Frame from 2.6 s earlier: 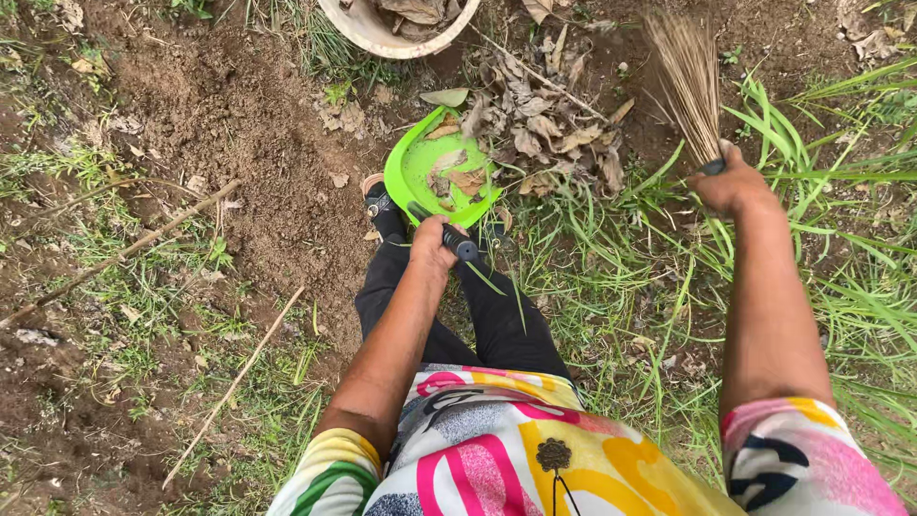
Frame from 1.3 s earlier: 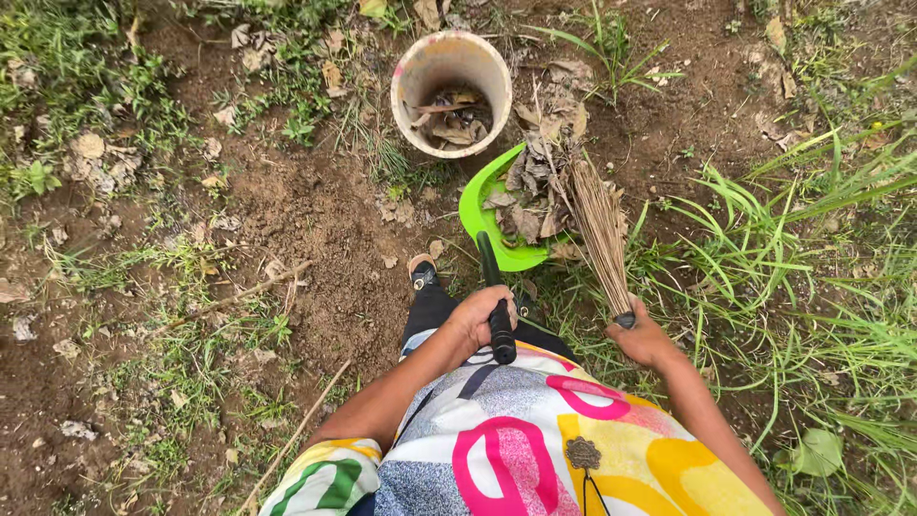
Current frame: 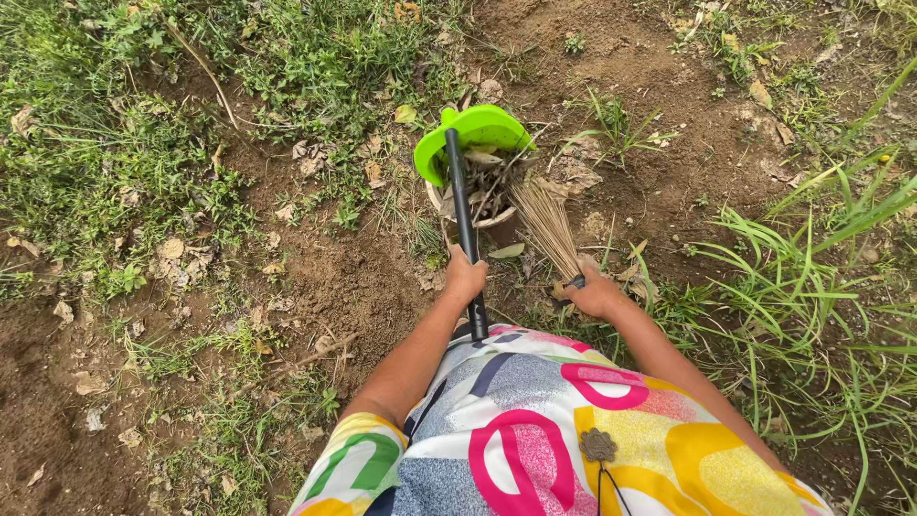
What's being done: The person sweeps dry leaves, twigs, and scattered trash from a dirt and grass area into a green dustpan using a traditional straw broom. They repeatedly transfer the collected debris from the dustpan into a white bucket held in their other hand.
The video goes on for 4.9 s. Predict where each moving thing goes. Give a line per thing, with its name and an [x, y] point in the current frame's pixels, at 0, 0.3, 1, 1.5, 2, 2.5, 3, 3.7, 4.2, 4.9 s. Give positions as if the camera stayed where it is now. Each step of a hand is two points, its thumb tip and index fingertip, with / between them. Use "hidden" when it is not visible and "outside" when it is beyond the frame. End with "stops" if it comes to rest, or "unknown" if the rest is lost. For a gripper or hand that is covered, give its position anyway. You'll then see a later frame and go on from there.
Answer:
green dustpan with black handle: [467, 140] [468, 123] [465, 94] [452, 134] [419, 128] [383, 140] [375, 136] [389, 92] [360, 103] [394, 178]
straw hand broom: [550, 232] [559, 230] [524, 218] [531, 209] [521, 207] [469, 177] [479, 173] [502, 162] [522, 129] [494, 193]
left hand: [482, 263]/[466, 257] [477, 251]/[461, 243] [458, 256]/[443, 244] [452, 258]/[426, 235] [427, 259]/[416, 250] [403, 289]/[389, 277] [398, 290]/[387, 279] [414, 251]/[402, 243] [392, 263]/[380, 256] [399, 333]/[384, 316]
right hand: [563, 290]/[580, 256] [584, 306]/[602, 264] [540, 260]/[552, 255] [566, 278]/[573, 258] [553, 267]/[566, 233] [482, 202]/[488, 186] [509, 200]/[522, 186] [522, 243]/[544, 215] [535, 241]/[561, 218] [499, 275]/[517, 262]

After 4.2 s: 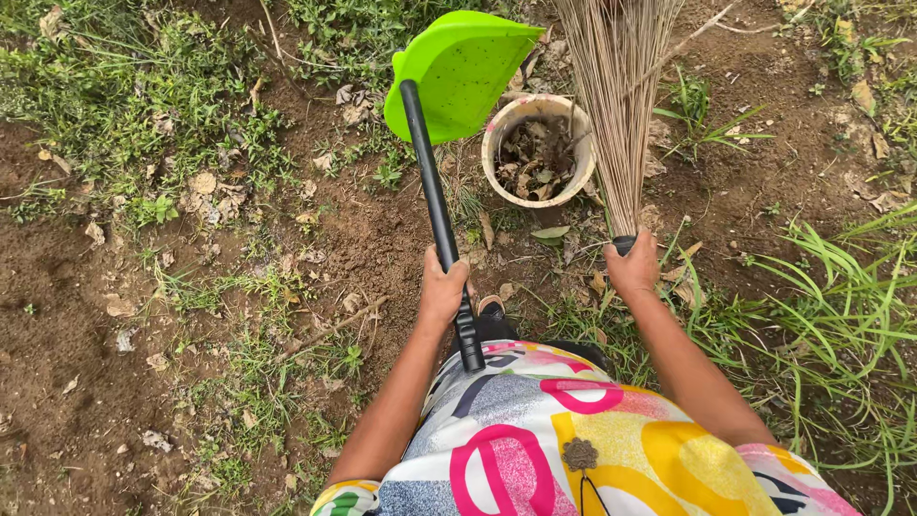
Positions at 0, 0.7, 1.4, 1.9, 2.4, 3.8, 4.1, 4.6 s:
green dustpan with black handle: [456, 77] [462, 155] [516, 136] [540, 132] [530, 136] [517, 86] [514, 90] [513, 156]
straw hand broom: [619, 122] [553, 176] [571, 185] [605, 196] [643, 163] [611, 159] [595, 158] [585, 182]
left hand: [465, 262]/[451, 250] [456, 328]/[440, 307] [496, 309]/[481, 282] [523, 295]/[512, 270] [523, 292]/[501, 275] [477, 314]/[460, 275] [465, 311]/[449, 275] [468, 297]/[465, 276]
right hand: [609, 248]/[642, 227] [546, 266]/[566, 253] [554, 266]/[576, 255] [593, 282]/[597, 277] [633, 263]/[636, 256] [600, 232]/[599, 236] [590, 222]/[585, 229] [592, 238]/[591, 247]

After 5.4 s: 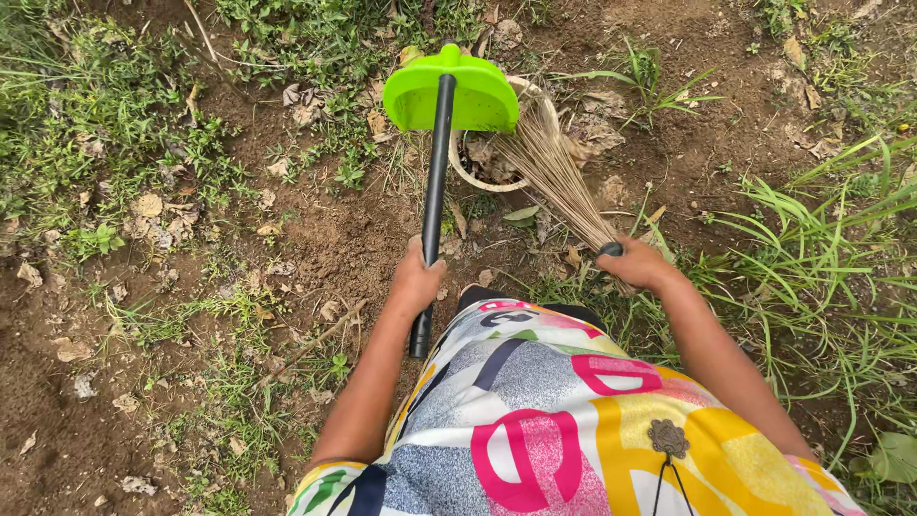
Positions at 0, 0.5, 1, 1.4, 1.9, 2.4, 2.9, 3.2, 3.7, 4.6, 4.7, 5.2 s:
green dustpan with black handle: [451, 95] [461, 96] [530, 46] [722, 107] [633, 231] [559, 241] [562, 240] [566, 240] [557, 244] [525, 238] [517, 235] [468, 255]
straw hand broom: [562, 181] [592, 196] [659, 242] [752, 260] [674, 252] [720, 240] [674, 263] [669, 234] [670, 236] [650, 228] [645, 233] [566, 273]
left hand: [442, 263]/[427, 247] [450, 265]/[435, 246] [482, 257]/[465, 223] [583, 302]/[575, 260] [591, 333]/[582, 328] [550, 309]/[545, 312] [551, 304]/[548, 309] [550, 303]/[548, 307] [547, 310]/[545, 314] [525, 313]/[527, 318] [520, 316]/[520, 322] [478, 341]/[479, 345]
right hand: [601, 263]/[612, 248] [659, 276]/[671, 240] [727, 321]/[743, 284] [789, 326]/[793, 321] [661, 291]/[662, 290] [696, 273]/[700, 275] [670, 285]/[666, 294] [687, 295]/[686, 297] [694, 300]/[694, 301] [659, 280]/[660, 271] [655, 295]/[662, 280] [587, 297]/[588, 299]

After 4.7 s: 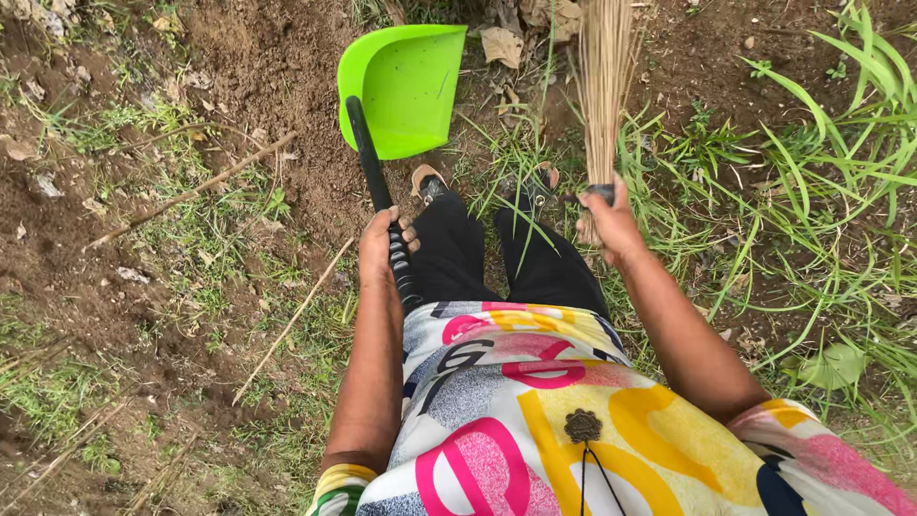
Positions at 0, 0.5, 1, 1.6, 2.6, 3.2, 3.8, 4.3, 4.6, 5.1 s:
green dustpan with black handle: [401, 90] [325, 115] [273, 175] [273, 187] [330, 209] [322, 180] outside outside outside outside
straw hand broom: [603, 103] [495, 144] [416, 238] [371, 151] [411, 134] [470, 137] outside outside outside outside
left hand: [391, 209]/[393, 215] [334, 234]/[338, 238] [305, 273]/[310, 276] [307, 282]/[312, 285] [348, 287]/[351, 289] [320, 234]/[325, 240] [259, 104]/[271, 110] outside outside outside
right hand: [585, 199]/[608, 176] [513, 181]/[518, 182] [440, 280]/[450, 267] [397, 202]/[407, 194] [423, 194]/[430, 191] [487, 201]/[495, 204] [483, 6]/[477, 19] outside outside outside

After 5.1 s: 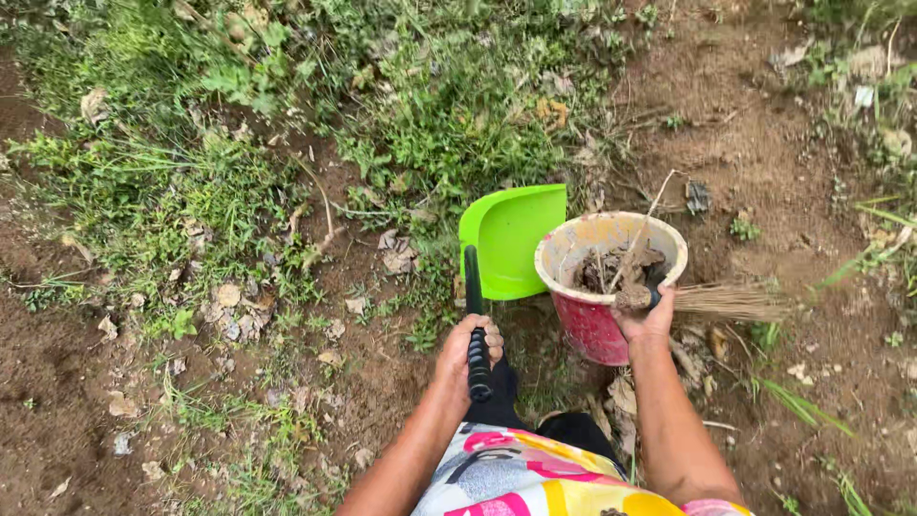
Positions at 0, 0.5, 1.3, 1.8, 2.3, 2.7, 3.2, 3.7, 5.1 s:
green dustpan with black handle: [510, 241] [455, 147] [464, 96] [480, 169] [562, 270] [612, 333] [616, 356] [622, 357] [603, 349]
straw hand broom: [705, 301] [633, 80] [628, 93] [619, 209] [635, 376] [686, 428] [730, 395] [754, 458] [712, 412]
red bucket with white rim and interior: [609, 278] [542, 128] [516, 97] stops
left hand: [484, 312]/[483, 319] [436, 208]/[437, 213] [451, 144]/[450, 151] [434, 195]/[432, 198] [488, 270]/[483, 274] [559, 326]/[555, 331] [556, 363]/[556, 369] [584, 377]/[584, 380] [567, 368]/[567, 372]
right hand: [663, 279]/[642, 263] [576, 101]/[566, 95] [597, 151]/[600, 158] [585, 287]/[594, 293] [595, 431]/[622, 440] [645, 483]/[688, 482] [678, 431]/[705, 430] [707, 477]/[716, 485] [717, 475]/[725, 451]

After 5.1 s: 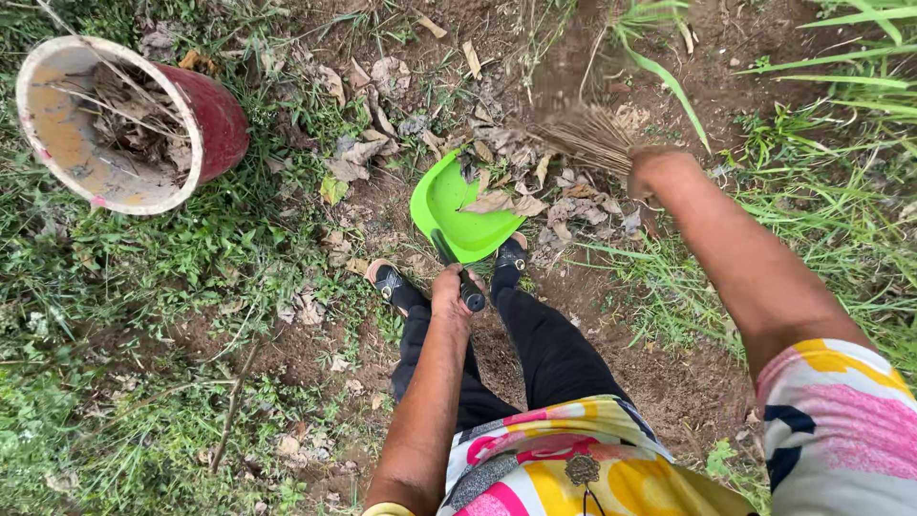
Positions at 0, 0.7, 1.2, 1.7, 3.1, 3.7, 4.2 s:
green dustpan with black handle: [464, 209] [466, 212] [485, 202] [498, 205] [491, 198] [475, 216] [426, 251]
straw hand broom: [593, 140] [617, 253] [597, 231] [664, 232] [630, 235] [559, 202] [559, 176]
left hand: [459, 261]/[463, 263] [465, 274]/[470, 281] [485, 257]/[488, 263] [489, 257]/[488, 260] [482, 252]/[484, 257] [457, 294]/[465, 303] [426, 295]/[432, 292]
right hand: [646, 191]/[638, 155] [634, 341]/[657, 305] [584, 284]/[582, 292] [632, 269]/[631, 273] [635, 293]/[633, 293] [544, 266]/[571, 249] [586, 257]/[599, 217]

